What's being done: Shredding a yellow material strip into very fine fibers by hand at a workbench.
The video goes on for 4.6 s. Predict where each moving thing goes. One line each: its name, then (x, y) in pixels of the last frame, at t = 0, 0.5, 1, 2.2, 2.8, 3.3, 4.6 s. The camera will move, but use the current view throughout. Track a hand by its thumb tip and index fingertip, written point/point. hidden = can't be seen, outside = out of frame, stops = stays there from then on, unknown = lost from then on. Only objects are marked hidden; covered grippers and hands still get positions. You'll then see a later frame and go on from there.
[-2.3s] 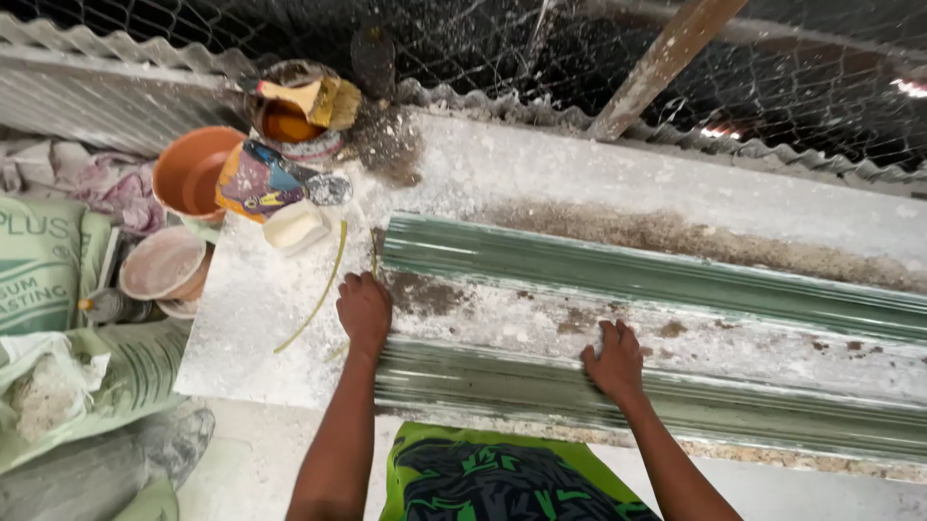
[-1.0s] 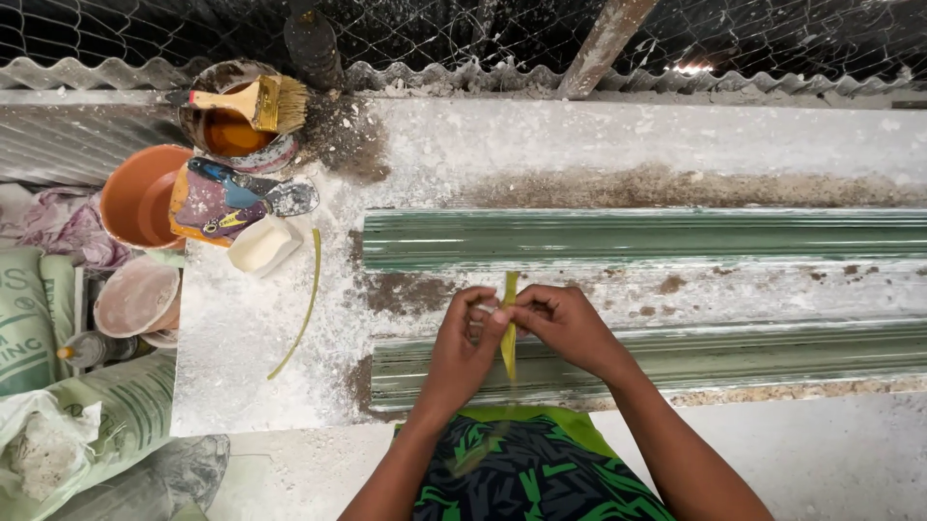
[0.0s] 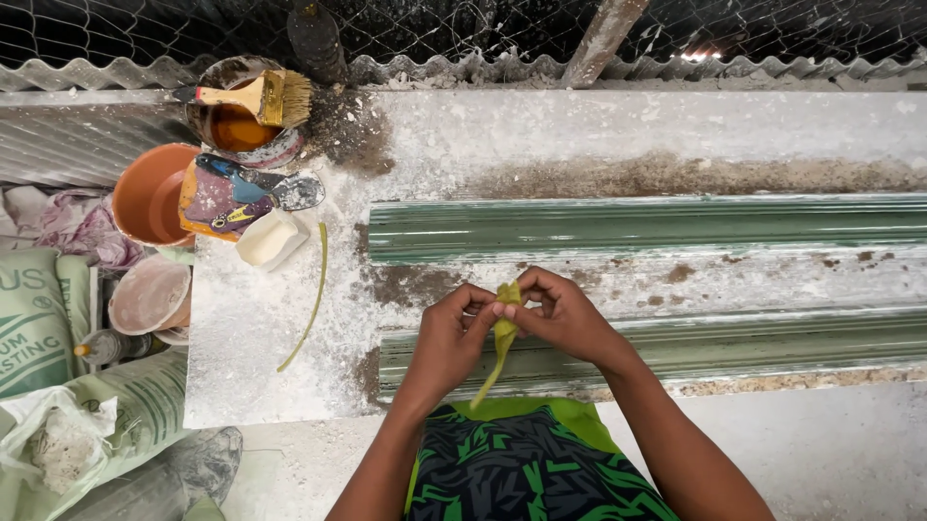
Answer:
yellow plastic strip: (504, 333) (510, 323) (527, 293) (513, 336) (521, 341) (715, 247) (528, 331)
thin yellow plastic strip: hidden hidden (469, 290) (464, 261) stops
thin yellow plastic strip: hidden hidden hidden hidden hidden (430, 281) (443, 299)
left hand: (499, 307)/(498, 305) (497, 301)/(498, 299) (464, 282)/(463, 283) (507, 304)/(509, 296) (504, 305)/(499, 293) (406, 281)/(403, 277) (521, 308)/(519, 296)
right hand: (509, 311)/(509, 299) (509, 297)/(501, 295) (529, 298)/(528, 303) (523, 307)/(517, 300) (509, 305)/(512, 299) (783, 234)/(779, 238) (529, 307)/(527, 299)

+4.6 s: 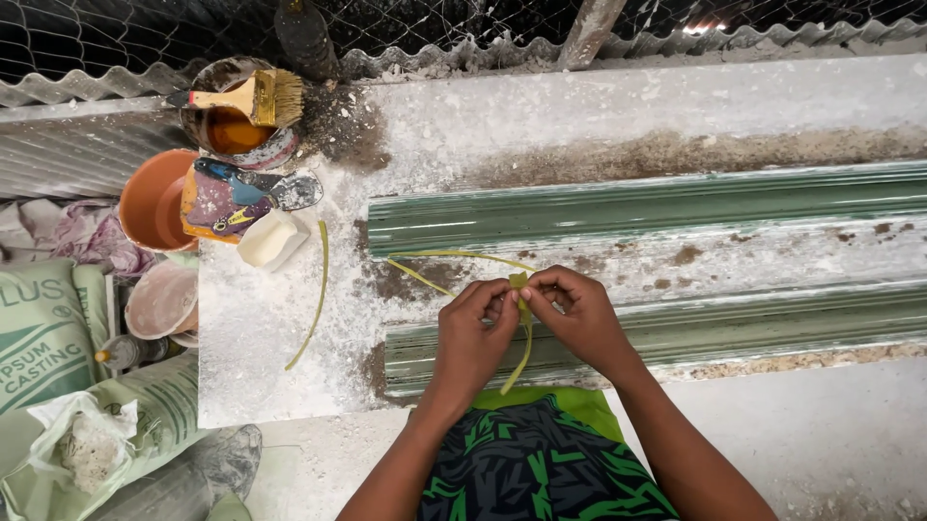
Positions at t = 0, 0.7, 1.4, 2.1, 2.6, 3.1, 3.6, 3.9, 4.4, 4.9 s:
yellow plastic strip: (526, 321) (718, 238) (575, 318) (657, 350) (655, 296) (687, 325) (694, 254) (706, 229) (672, 252) (704, 329)
thin yellow plastic strip: hidden (417, 263) (487, 255) stops
left hand: (516, 298)/(514, 286) (426, 269)/(429, 268) (518, 307)/(504, 273) (623, 293)/(630, 305) (670, 284)/(661, 279) (657, 287)/(676, 245) (660, 261)/(660, 256) (672, 272)/(669, 270) (686, 297)/(679, 285) (732, 351)/(748, 342)
right hand: (527, 297)/(525, 289) (773, 228)/(767, 235) (601, 254)/(599, 262) (665, 279)/(642, 293) (668, 271)/(631, 273) (646, 278)/(626, 288) (703, 251)/(675, 233) (669, 271)/(641, 267) (661, 271)/(646, 271) (700, 334)/(688, 334)

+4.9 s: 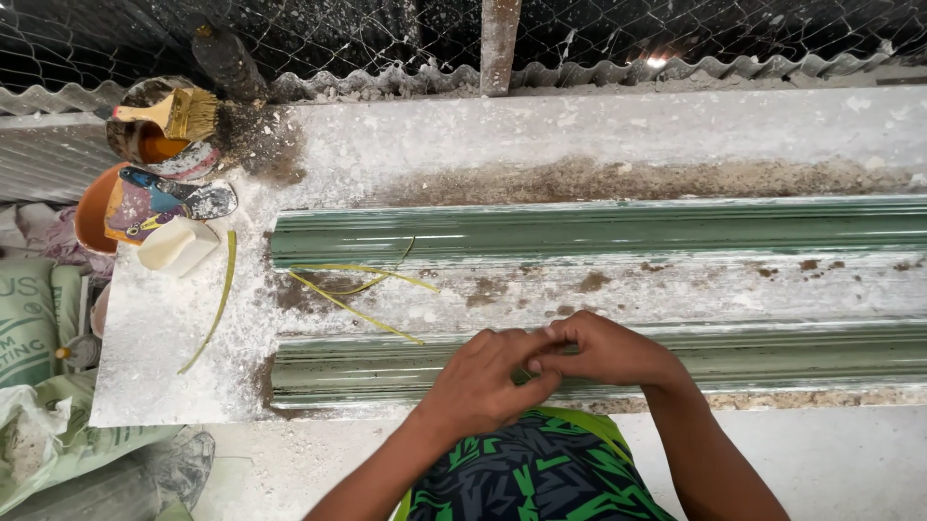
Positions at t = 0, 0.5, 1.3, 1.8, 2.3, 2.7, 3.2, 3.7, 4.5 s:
yellow plastic strip: (533, 365) (517, 335) (522, 313) (511, 318) (524, 319) (516, 334) (541, 315) (525, 336) (521, 334)
left hand: (538, 389)/(550, 381) (510, 320)/(516, 324) (511, 324)/(514, 311) (508, 324)/(515, 323) (527, 324)/(520, 322) (531, 331)/(521, 321) (520, 324)/(524, 310) (493, 330)/(482, 361) (531, 383)/(541, 381)
right hand: (544, 370)/(536, 369) (522, 328)/(526, 322) (530, 318)/(529, 313) (519, 323)/(511, 312) (531, 321)/(534, 316) (538, 319)/(540, 315) (531, 316)/(519, 293) (561, 321)/(562, 343) (566, 306)/(560, 311)

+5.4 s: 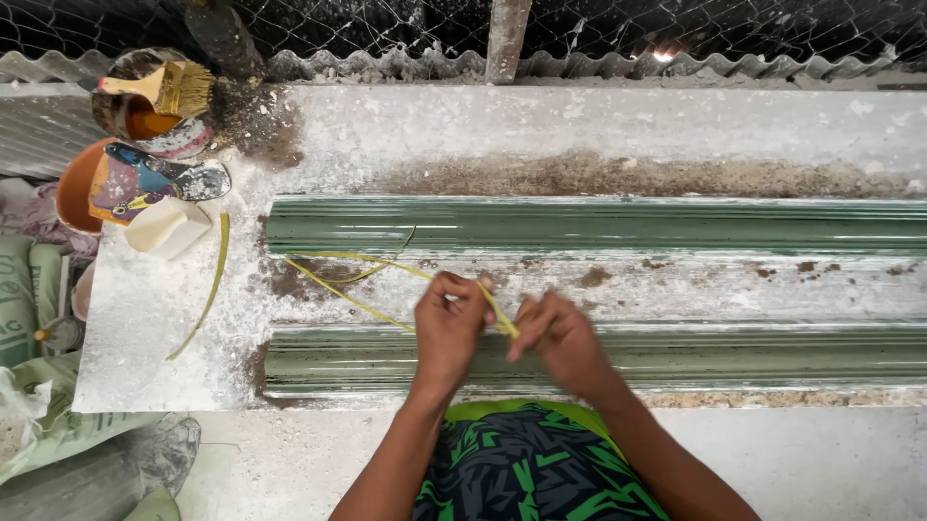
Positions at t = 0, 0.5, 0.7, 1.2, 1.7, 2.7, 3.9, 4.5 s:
yellow plastic strip: (497, 310) (531, 312) (537, 303) (501, 293) (492, 294) stops
left hand: (494, 294)/(485, 300) (518, 338)/(535, 357) (528, 329)/(532, 334) (488, 287)/(483, 282) (497, 297)/(492, 303) (462, 311)/(463, 315) (466, 304)/(463, 306) (463, 301)/(451, 299)
right hand: (528, 326)/(538, 332) (555, 282)/(554, 292) (558, 283)/(558, 289) (544, 282)/(546, 292) (548, 284)/(550, 290) (556, 285)/(551, 294) (624, 41)/(636, 37) (609, 114)/(609, 132)

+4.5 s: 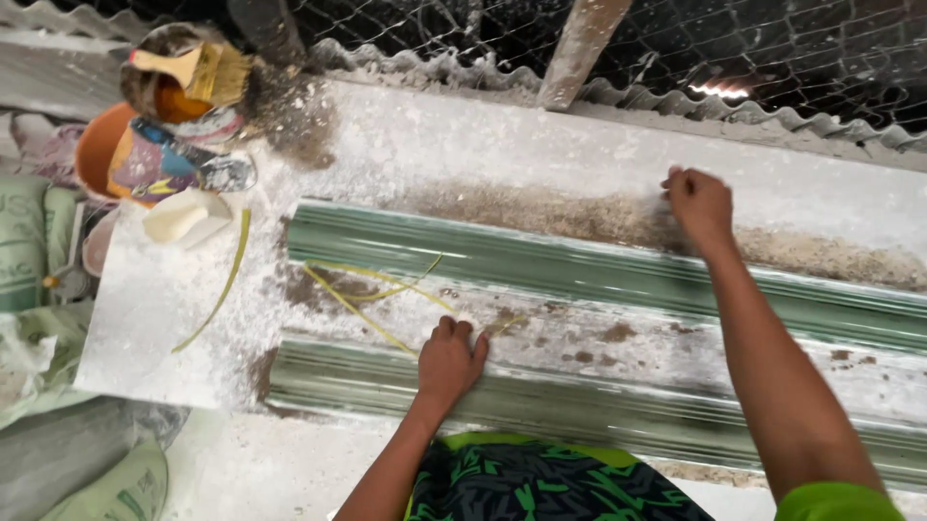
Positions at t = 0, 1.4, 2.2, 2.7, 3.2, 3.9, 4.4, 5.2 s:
thin yellow plastic strip: (404, 287) (497, 376) (464, 388) (449, 433) (450, 426) (447, 400) (490, 344) (457, 339)
left hand: (481, 339)/(469, 333) (430, 423)/(451, 417) (408, 406)/(434, 379) (425, 403)/(446, 409) (431, 399)/(451, 382) (377, 398)/(389, 387) (420, 378)/(425, 375) (425, 417)/(421, 402)
right hand: (671, 169)/(667, 186) (528, 316)/(515, 329) (519, 329)/(505, 349) (466, 364)/(439, 361) (441, 375)/(422, 377) (461, 370)/(444, 341) (428, 373)/(408, 360) (453, 369)/(441, 360)

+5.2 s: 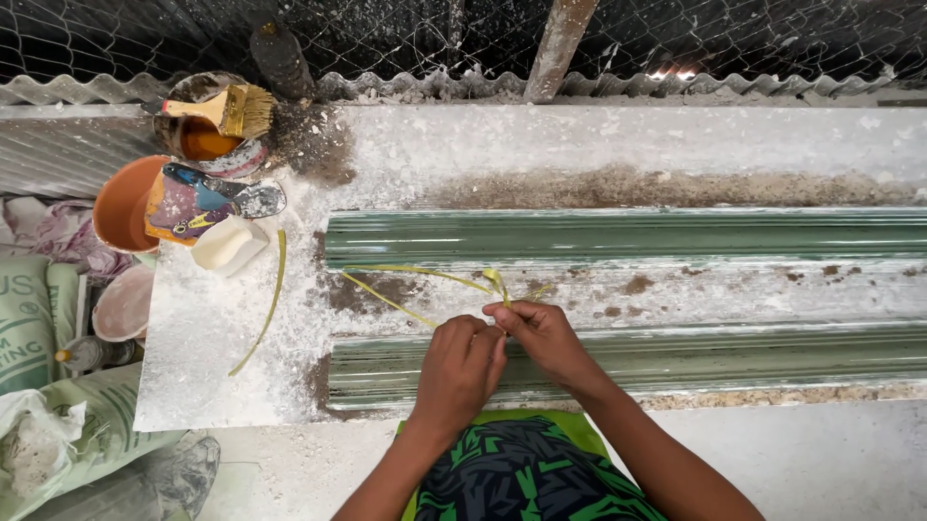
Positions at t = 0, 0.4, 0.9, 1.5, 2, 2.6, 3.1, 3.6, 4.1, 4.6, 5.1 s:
thin yellow plastic strip: (498, 287) (481, 313) (489, 347) (520, 330) (523, 326) (509, 305) (519, 309) (532, 306) (566, 311) (626, 289) (634, 295)
left hand: (498, 343)/(493, 328) (507, 370)/(515, 364) (523, 380)/(525, 381) (519, 315)/(522, 322) (514, 319)/(510, 312) (507, 316)/(508, 305) (515, 312)/(520, 313) (534, 305)/(536, 307) (580, 309)/(570, 298) (605, 296)/(609, 285) (607, 304)/(605, 322)
right hand: (502, 312)/(486, 312) (511, 351)/(496, 353) (527, 372)/(528, 376) (522, 314)/(531, 312) (522, 333)/(542, 325) (520, 306)/(522, 300) (525, 313)/(520, 300) (538, 307)/(537, 301) (585, 299)/(584, 296) (637, 281)/(638, 252) (674, 287)/(666, 306)

